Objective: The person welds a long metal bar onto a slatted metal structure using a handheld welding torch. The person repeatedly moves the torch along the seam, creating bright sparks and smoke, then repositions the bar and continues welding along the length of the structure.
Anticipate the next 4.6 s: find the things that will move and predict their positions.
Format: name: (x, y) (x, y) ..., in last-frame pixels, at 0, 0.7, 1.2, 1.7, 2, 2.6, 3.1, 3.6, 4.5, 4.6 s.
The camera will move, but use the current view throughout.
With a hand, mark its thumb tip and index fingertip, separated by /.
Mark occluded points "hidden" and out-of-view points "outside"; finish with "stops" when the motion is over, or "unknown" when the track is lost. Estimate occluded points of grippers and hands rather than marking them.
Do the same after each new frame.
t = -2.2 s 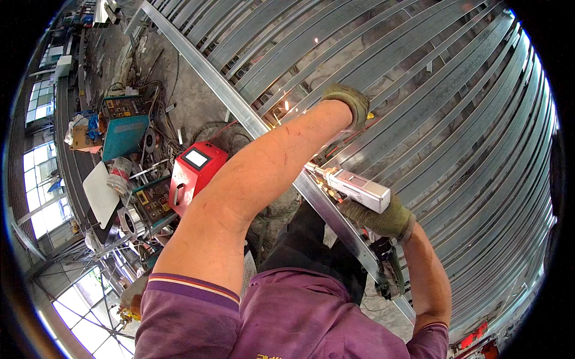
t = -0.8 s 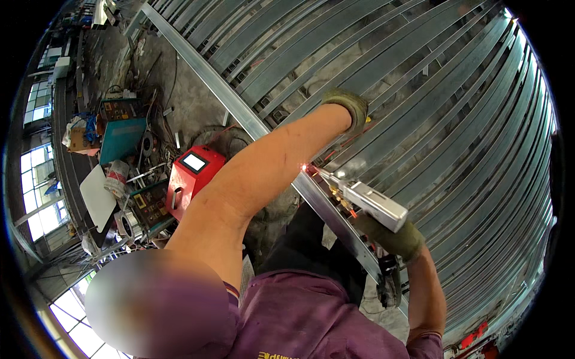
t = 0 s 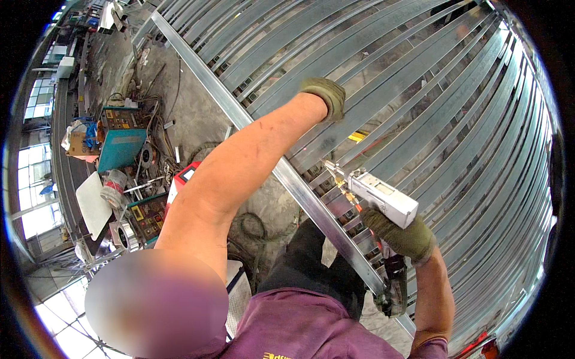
silver handheld welding torch: (378, 196) (346, 173) (339, 174) (337, 174) (338, 175) (340, 177) (343, 179) (343, 180) (347, 185) (347, 185)
left hand: (341, 118)/(328, 106) (341, 125)/(322, 114) (340, 125)/(325, 113) (341, 125)/(323, 116) (340, 123)/(324, 112) (341, 124)/(325, 113) (341, 123)/(334, 107) (342, 123)/(323, 117) stops
right hand: (366, 224)/(367, 201) (335, 188)/(334, 179) (328, 192)/(324, 178) (325, 194)/(323, 180) (326, 194)/(324, 179) (329, 198)/(327, 181) (329, 199)/(326, 181) (332, 200)/(327, 182) (336, 203)/(331, 182) (336, 203)/(331, 183)

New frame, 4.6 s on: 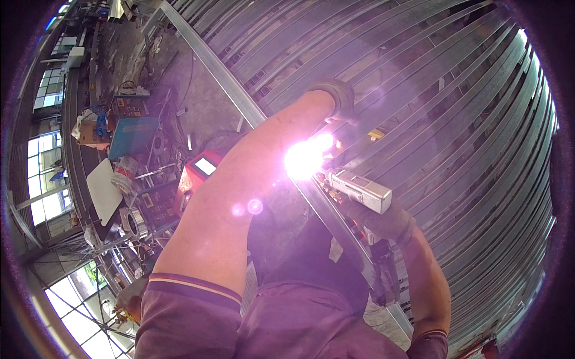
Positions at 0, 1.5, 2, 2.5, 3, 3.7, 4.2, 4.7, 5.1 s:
silver handheld welding torch: (358, 189) (364, 197) (365, 199) (366, 202) (395, 236) (397, 250) (407, 239) (392, 243) (328, 229)
left hand: (357, 124)/(337, 113) (358, 121)/(338, 113) (356, 121)/(337, 117) (357, 121)/(334, 119) (360, 115)/(338, 106) (241, 218)/(238, 214) (259, 289)/(254, 291) (230, 234)/(231, 237) (195, 213)/(197, 218)
right hand: (346, 208)/(343, 186) (351, 213)/(347, 196) (354, 217)/(350, 200) (354, 221)/(350, 204) (378, 257)/(381, 245) (383, 269)/(384, 261) (389, 257)/(391, 248) (371, 256)/(379, 247) (311, 247)/(319, 239)

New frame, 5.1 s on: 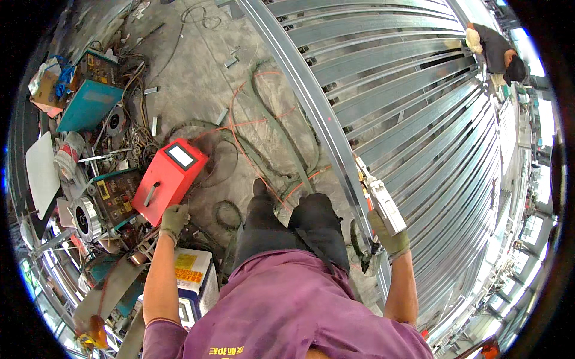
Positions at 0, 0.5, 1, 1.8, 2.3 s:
silver handheld welding torch: (383, 204) (411, 183) (408, 186) (401, 177) (381, 163)
left hand: (186, 207)/(188, 213) (202, 212)/(197, 216) (373, 131)/(359, 126) (359, 127)/(350, 124) (355, 128)/(347, 122)
right hand: (371, 218)/(372, 213) (401, 195)/(398, 191) (404, 197)/(399, 194) (398, 187)/(391, 178) (379, 175)/(371, 166)

